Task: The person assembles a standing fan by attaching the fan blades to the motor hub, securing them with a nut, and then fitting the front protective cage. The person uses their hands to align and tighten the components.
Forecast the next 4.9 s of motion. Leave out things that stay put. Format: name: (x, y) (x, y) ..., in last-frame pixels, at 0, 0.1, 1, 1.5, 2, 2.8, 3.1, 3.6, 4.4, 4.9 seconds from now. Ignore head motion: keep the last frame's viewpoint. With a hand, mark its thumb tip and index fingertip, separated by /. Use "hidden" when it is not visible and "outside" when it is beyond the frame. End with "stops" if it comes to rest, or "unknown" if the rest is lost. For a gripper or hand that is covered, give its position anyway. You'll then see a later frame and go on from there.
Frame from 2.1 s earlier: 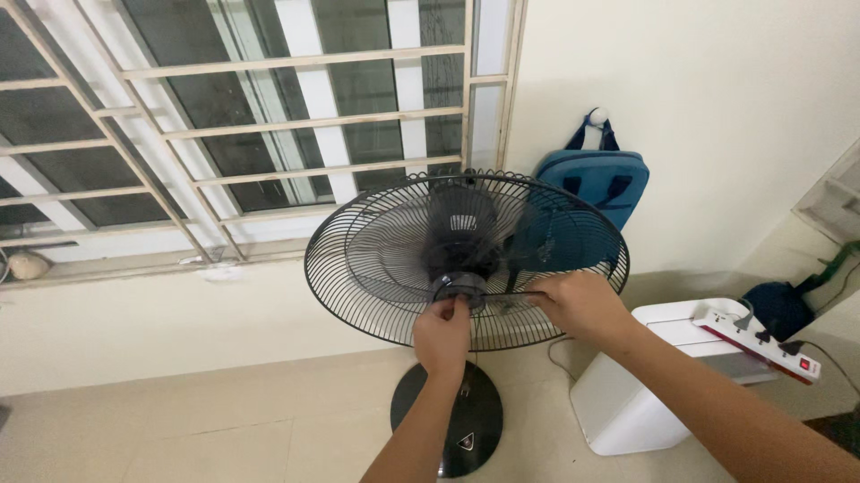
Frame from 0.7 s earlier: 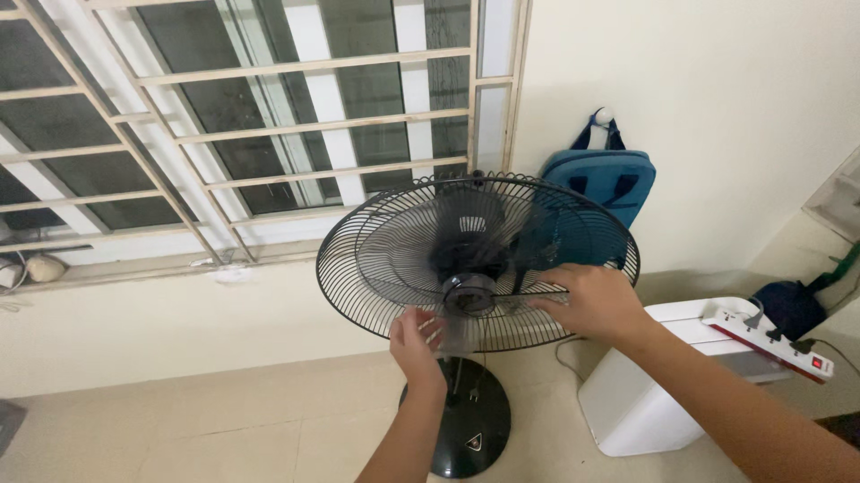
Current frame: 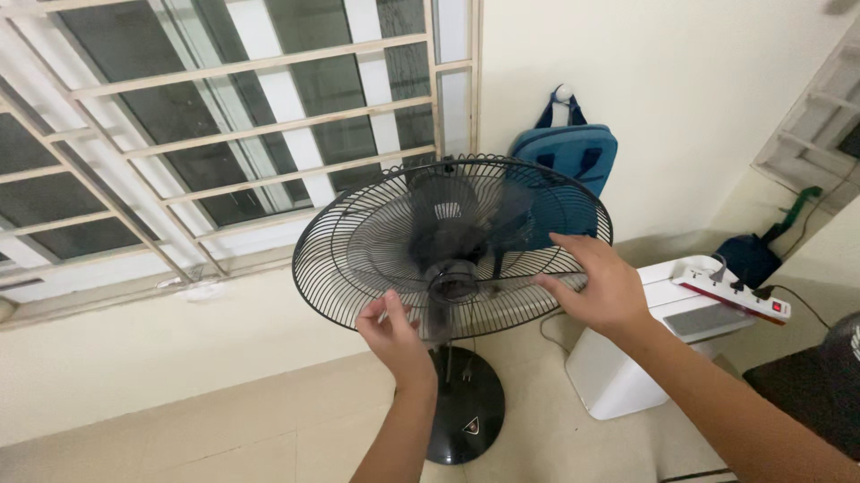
left hand: (390, 297)/(387, 300) (390, 291)/(377, 295) (413, 256)/(382, 254) (404, 256)/(378, 258) (408, 258)/(381, 252) (503, 284)/(478, 240) (527, 301)/(507, 255) (424, 297)/(395, 289) (411, 274)/(317, 263) (434, 300)/(422, 315)
right hand: (537, 280)/(556, 237) (541, 282)/(558, 241) (566, 282)/(572, 260) (566, 274)/(572, 252) (565, 273)/(574, 246) (571, 268)/(573, 254) (572, 272)/(573, 260) (554, 257)/(584, 212) (522, 279)/(536, 227) (521, 272)/(532, 227)

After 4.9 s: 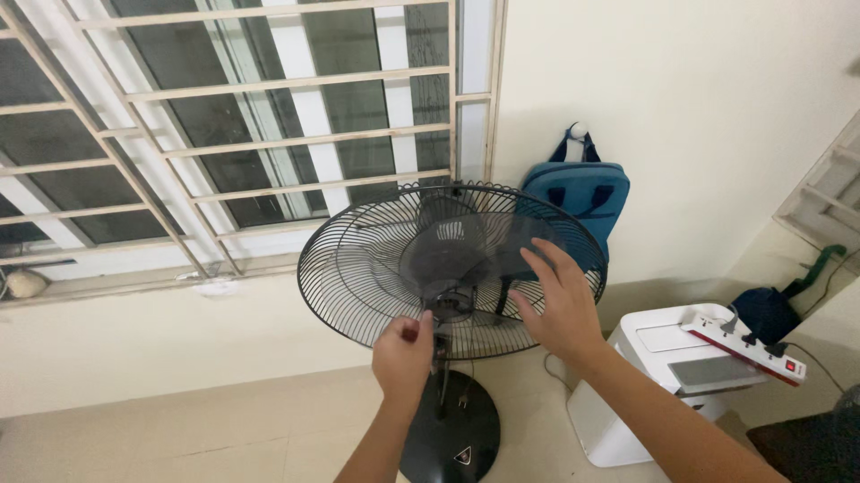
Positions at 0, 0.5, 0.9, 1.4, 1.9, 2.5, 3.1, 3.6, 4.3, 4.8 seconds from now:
left hand: (431, 315)/(418, 329) (457, 306)/(447, 315) (453, 306)/(451, 314) (453, 302)/(455, 310) (453, 303)/(454, 313) (480, 317)/(437, 296) (472, 313)/(424, 289) (468, 307)/(416, 289) (664, 380)/(605, 345) outside/(837, 398)
right hand: (514, 294)/(526, 251) (515, 296)/(522, 262) (473, 317)/(473, 290) (470, 308)/(472, 287) (469, 308)/(472, 289) (483, 311)/(493, 282) (578, 323)/(599, 301) (641, 339)/(660, 315) outside outside

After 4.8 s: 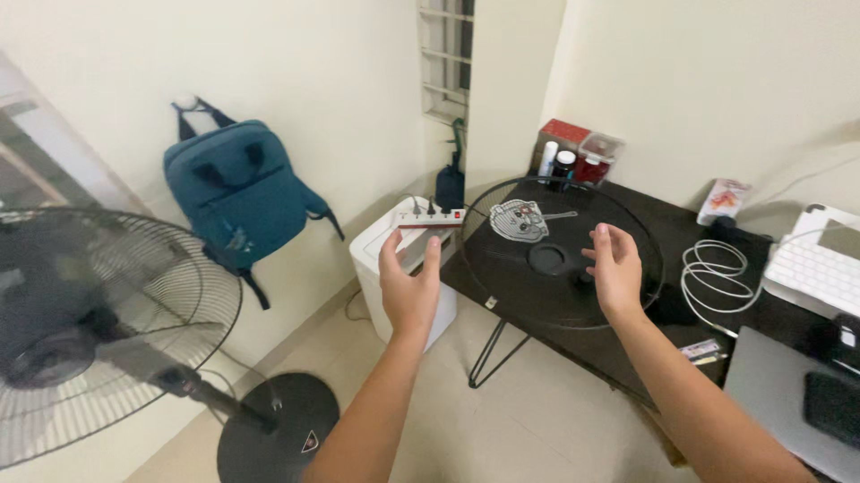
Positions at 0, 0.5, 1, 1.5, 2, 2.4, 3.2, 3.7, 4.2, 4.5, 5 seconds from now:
round black blade nut: (580, 279) (580, 279) (580, 279) (580, 279) hidden hidden (588, 267) (581, 226) (486, 195) (424, 210) (336, 243)
left hand: (436, 242)/(398, 231) (527, 223)/(493, 207) (547, 229)/(516, 212) (586, 229)/(549, 215) (585, 239)/(550, 227) (582, 238)/(549, 227) (567, 220)/(539, 210) (539, 196)/(510, 189) (452, 183)/(422, 177) (411, 206)/(376, 196) (348, 243)/(300, 228)
right hand: (601, 229)/(602, 227) (616, 235)/(633, 240) (619, 250)/(648, 259) (598, 270)/(635, 261) (571, 296)/(583, 264) (568, 302)/(572, 276) (575, 270)/(588, 265) (587, 218)/(577, 228) (498, 186)/(481, 195) (437, 197)/(420, 209) (349, 224)/(332, 240)

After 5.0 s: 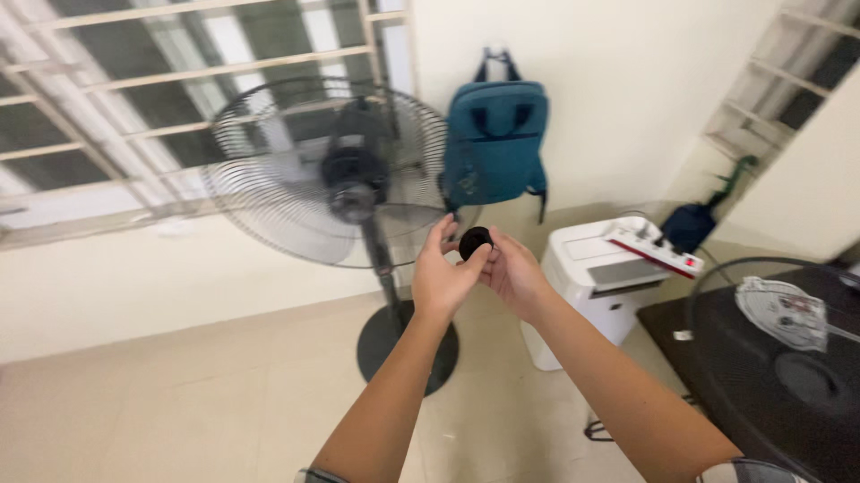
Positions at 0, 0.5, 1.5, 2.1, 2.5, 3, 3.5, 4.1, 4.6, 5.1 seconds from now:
translucent dark fan blade assembly: (352, 203) (352, 203) (352, 203) (177, 223) (198, 222) (218, 220) stops
round black blade nut: (474, 244) (390, 258) (266, 279) (267, 279) (269, 264) (266, 241) (260, 238) stops
left hand: (486, 249)/(447, 215) (410, 269)/(368, 239) (280, 276)/(250, 266) (280, 257)/(262, 272) (281, 246)/(267, 260) (276, 231)/(261, 249) (273, 231)/(254, 246) (270, 236)/(252, 237) (277, 243)/(256, 238) (269, 236)/(253, 235)
right hand: (495, 228)/(471, 236) (410, 237)/(390, 248) (282, 254)/(271, 268) (286, 221)/(281, 209) (296, 229)/(297, 207) (307, 231)/(308, 224) stops

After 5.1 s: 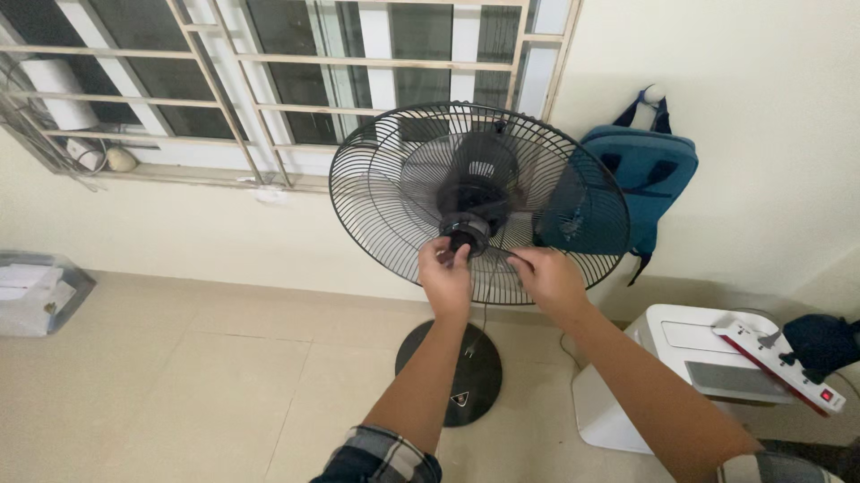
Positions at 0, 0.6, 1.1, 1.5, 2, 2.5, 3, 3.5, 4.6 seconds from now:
left hand: (467, 247)/(451, 239) (465, 247)/(454, 242) (466, 248)/(455, 252) (462, 246)/(452, 244) (473, 252)/(454, 243) (470, 246)/(452, 250) (467, 244)/(461, 257) (453, 240)/(448, 256) (457, 241)/(446, 250)

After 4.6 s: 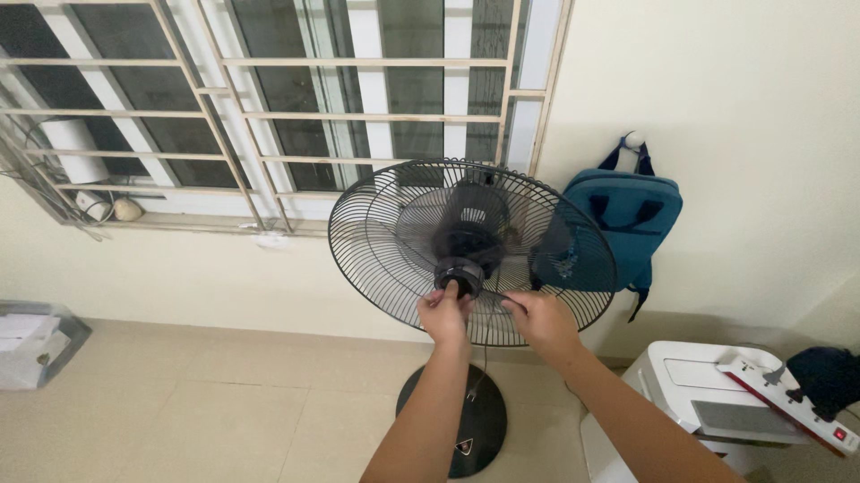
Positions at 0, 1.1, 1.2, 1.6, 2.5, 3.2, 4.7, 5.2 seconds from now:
left hand: (452, 282)/(441, 291) (455, 284)/(446, 293) (463, 287)/(445, 291) (448, 280)/(468, 298) (452, 281)/(453, 296) (466, 284)/(444, 289) (468, 287)/(447, 293) (454, 283)/(446, 300)

